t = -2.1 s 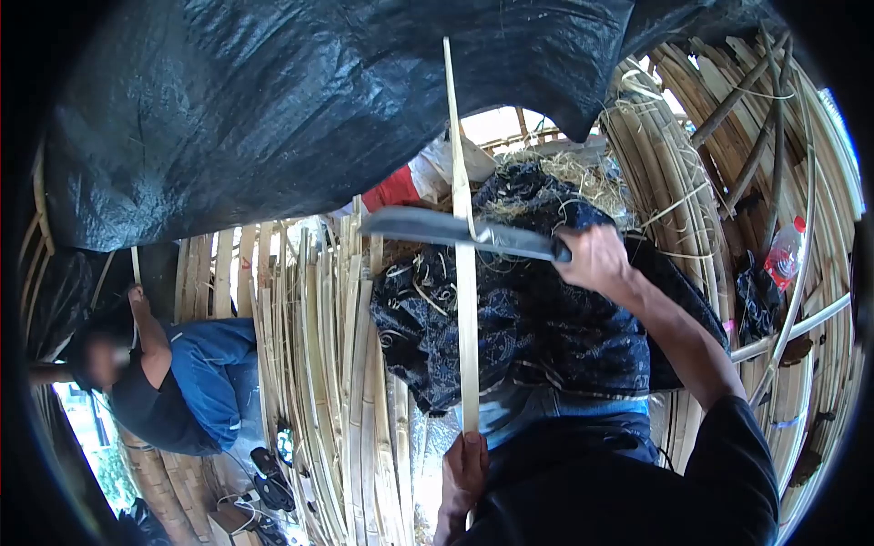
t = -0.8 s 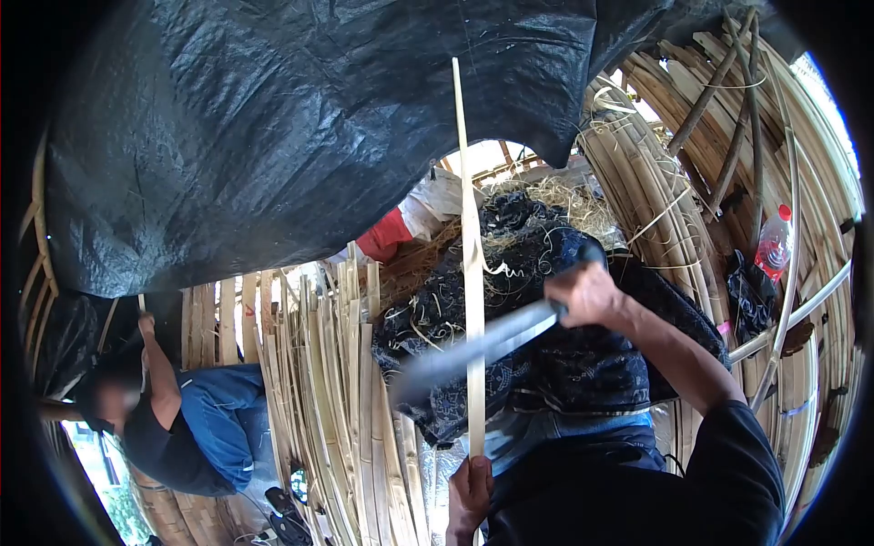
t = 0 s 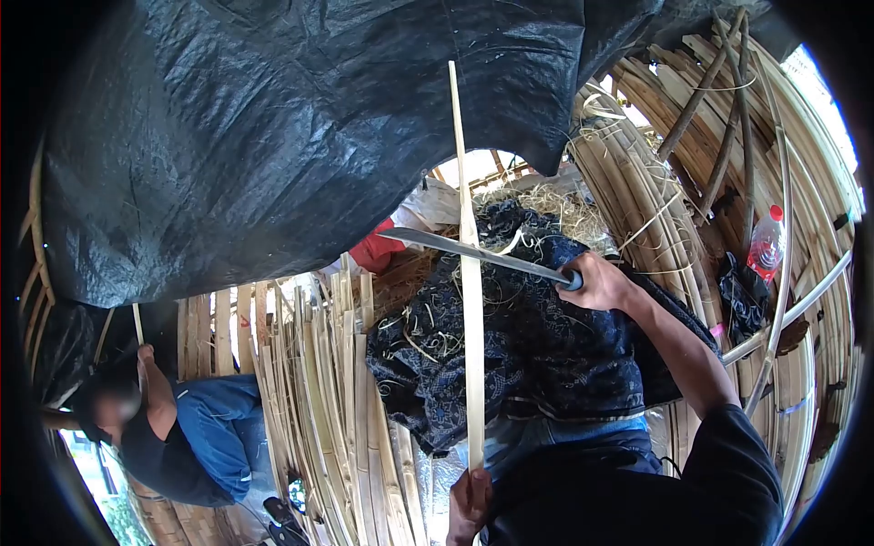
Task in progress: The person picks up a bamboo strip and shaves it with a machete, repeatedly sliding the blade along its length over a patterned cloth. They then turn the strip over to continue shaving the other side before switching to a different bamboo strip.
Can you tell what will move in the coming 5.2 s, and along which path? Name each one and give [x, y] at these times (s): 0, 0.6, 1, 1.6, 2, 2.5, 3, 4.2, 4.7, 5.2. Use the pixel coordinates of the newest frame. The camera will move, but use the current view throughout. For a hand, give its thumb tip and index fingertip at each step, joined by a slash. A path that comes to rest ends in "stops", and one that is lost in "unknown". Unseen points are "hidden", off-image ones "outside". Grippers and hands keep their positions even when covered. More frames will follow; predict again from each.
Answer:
machete with dark handle: [489, 257] [499, 246] [516, 185] [554, 119] [497, 104] [515, 110] [592, 161] [608, 162] [650, 133] [557, 170]
long pale bamboo strip: [472, 293] [473, 300] [462, 286] [455, 261] [470, 253] [484, 256] [498, 319] [481, 370] [517, 329] [513, 298]
left hand: [486, 474]/[480, 469] [480, 481]/[483, 484] [474, 476]/[478, 487] [465, 477]/[478, 483] [471, 477]/[481, 485] [481, 487]/[480, 476] [423, 472]/[414, 455] [404, 490]/[374, 480] [403, 473]/[387, 465] [487, 456]/[488, 439]
right hand: [563, 291]/[563, 281] [575, 254]/[578, 251] [574, 245]/[577, 236] [543, 238]/[542, 246] [493, 246]/[487, 241] [499, 244]/[498, 243] [555, 230]/[552, 225] [582, 224]/[581, 225] [603, 215]/[599, 213] [523, 269]/[522, 267]

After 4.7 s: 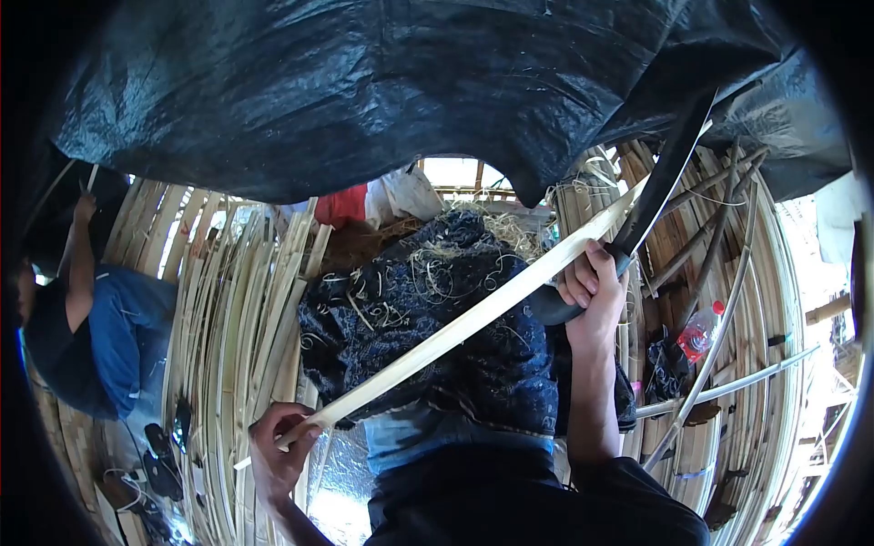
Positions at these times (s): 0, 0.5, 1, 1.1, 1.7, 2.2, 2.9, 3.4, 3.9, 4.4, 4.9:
machete with dark handle: [653, 198] [577, 192] [514, 186] [459, 214] [344, 349] [340, 378] [358, 333] [353, 315] [346, 349] [339, 371] [343, 350]
long pale bamboo strip: [492, 308] [494, 282] [456, 288] [426, 303] [385, 322] [377, 344] [359, 378] [366, 341] [381, 343] [378, 346] [369, 368]
left hand: [323, 427]/[306, 415] [417, 430]/[416, 415] [389, 416]/[396, 429] [379, 416]/[386, 433] [383, 373]/[380, 369] [373, 398]/[369, 399] [348, 499]/[343, 502] [362, 417]/[364, 420] [375, 395]/[372, 398] [374, 380]/[378, 395] [365, 436]/[369, 455]
right hand: [593, 243]/[587, 241] [517, 258]/[513, 258] [478, 286]/[462, 286] [460, 315]/[451, 311] [395, 373]/[418, 357] [396, 386]/[417, 368] [409, 353]/[420, 336] [396, 349]/[415, 353] [394, 371]/[417, 352] [394, 382]/[414, 363] [396, 372]/[423, 356]

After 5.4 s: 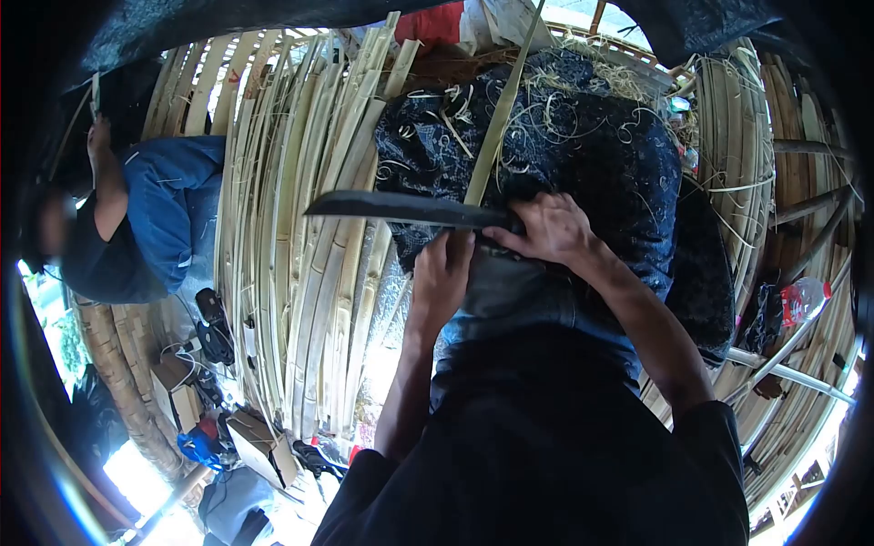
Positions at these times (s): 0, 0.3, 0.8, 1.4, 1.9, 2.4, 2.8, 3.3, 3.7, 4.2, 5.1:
machete with dark handle: [423, 210] [427, 195] [430, 178] [423, 228] [423, 213] [423, 178] [440, 250] [442, 273] [450, 255] [481, 157] [543, 75]
long pale bamboo strip: [474, 195] [468, 208] [457, 210] [460, 207] [446, 241] [449, 212] [455, 205] [458, 184] [484, 179] [489, 166] [498, 158]
left hand: [467, 240]/[464, 250] [460, 267]/[458, 278] [440, 292]/[440, 313] [448, 266]/[448, 293] [429, 337]/[431, 361] [433, 307]/[434, 335] [437, 301]/[445, 337] [447, 305]/[453, 337] [474, 300]/[459, 288] [467, 308]/[455, 298] [468, 315]/[459, 306]
right hand: [490, 234]/[520, 212] [494, 225]/[524, 204] [493, 220]/[532, 207] [489, 246]/[525, 225] [491, 239]/[527, 217] [495, 204]/[537, 217] [501, 255]/[540, 225] [513, 276]/[558, 242] [514, 271]/[556, 237] [555, 197]/[597, 187] [591, 147]/[632, 141]

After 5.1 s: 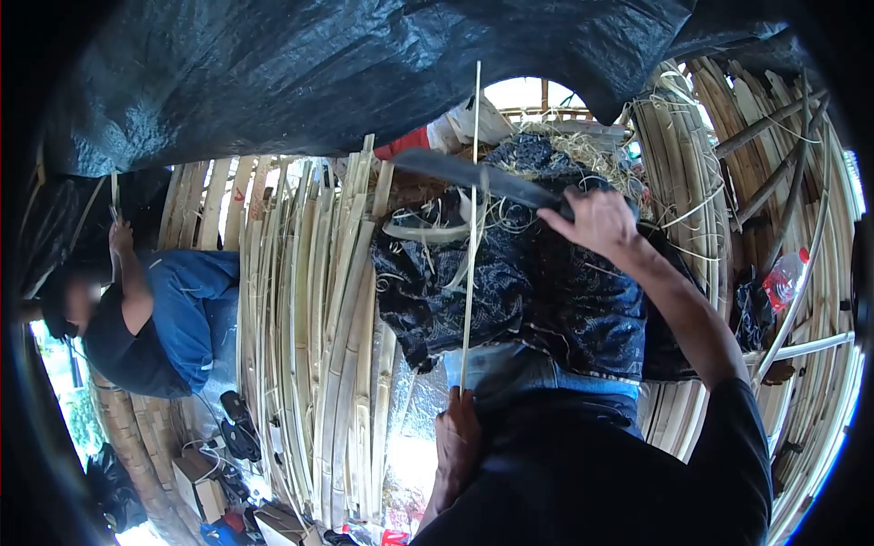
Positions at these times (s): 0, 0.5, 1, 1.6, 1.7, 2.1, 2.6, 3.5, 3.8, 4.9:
machete with dark handle: [492, 180] [450, 301] [458, 308] [457, 261] [447, 291] [456, 254] [477, 208] [526, 127] [480, 186] [420, 298]
long pale bamboo strip: [471, 259] [451, 242] [459, 240] [475, 235] [482, 234] [482, 233] [491, 245] [473, 246] [450, 233] [446, 262]
left hand: [467, 394]/[460, 389] [458, 384]/[453, 382] [465, 383]/[460, 381] [471, 382]/[468, 384] [472, 380]/[469, 380] [474, 384]/[469, 384] [477, 383]/[471, 386] [467, 358]/[483, 369] [457, 351]/[470, 352] [459, 344]/[451, 342]
right hand: [542, 231]/[577, 214] [521, 307]/[553, 281] [517, 300]/[555, 278] [523, 278]/[556, 259] [516, 301]/[549, 277] [518, 277]/[552, 259] [521, 254]/[559, 250] [576, 202]/[582, 221] [549, 240]/[566, 237] [474, 322]/[503, 298]

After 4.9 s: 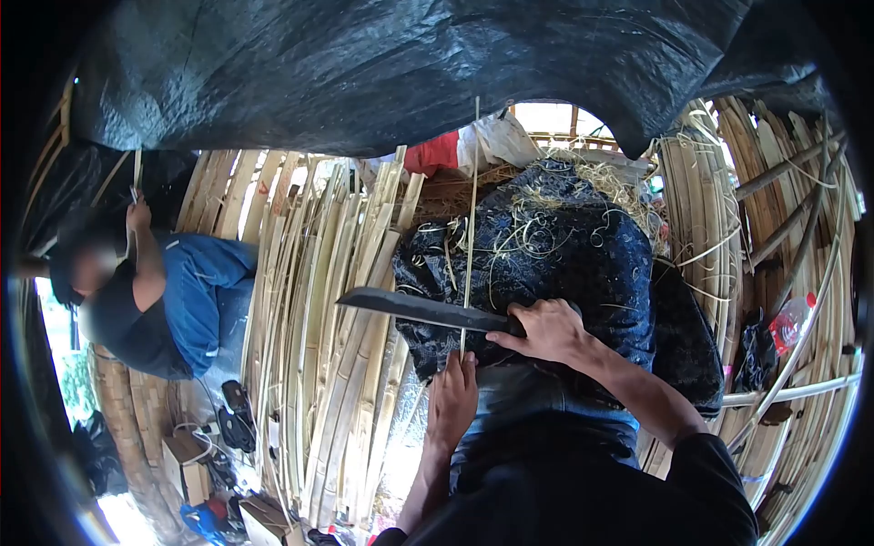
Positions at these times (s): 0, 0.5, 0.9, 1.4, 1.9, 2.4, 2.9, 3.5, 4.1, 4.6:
machete with dark handle: [440, 313] [473, 195] [480, 197] [447, 290] [437, 316] [430, 335] [439, 322] [442, 293] [474, 276] [471, 283]
long pale bamboo strip: [468, 280] [490, 297] [497, 299] [489, 294] [483, 298] [475, 320] [465, 347] [463, 324] [473, 292] [475, 281]
left hand: [474, 362]/[465, 359] [495, 350]/[479, 335] [486, 396]/[482, 399] [484, 384]/[478, 391] [473, 380]/[473, 409] [461, 401]/[464, 427] [440, 459]/[441, 479] [438, 429]/[441, 440] [447, 432]/[441, 433] [443, 417]/[437, 423]
right hand: [491, 341]/[520, 320] [485, 284]/[494, 294] [499, 276]/[493, 276] [514, 332]/[506, 316] [489, 334]/[518, 315] [488, 350]/[515, 327] [494, 339]/[516, 315] [489, 324]/[520, 314] [523, 302]/[556, 286] [523, 312]/[557, 298]

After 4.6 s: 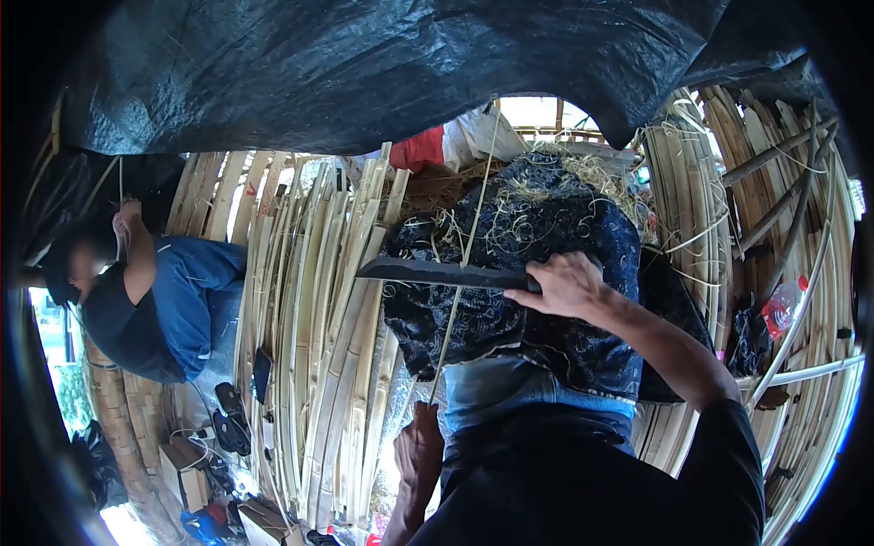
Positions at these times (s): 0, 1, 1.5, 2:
machete with dark handle: [457, 274] [472, 257] [462, 231] [435, 270]
long pale bamboo strip: [462, 273] [459, 250] [429, 198] [448, 190]
left hand: [435, 410]/[429, 417] [427, 402]/[420, 407] [444, 372]/[441, 383] [454, 370]/[454, 380]
right hand: [511, 302]/[544, 287] [536, 271]/[566, 256] [541, 274]/[562, 261] [526, 299]/[549, 270]

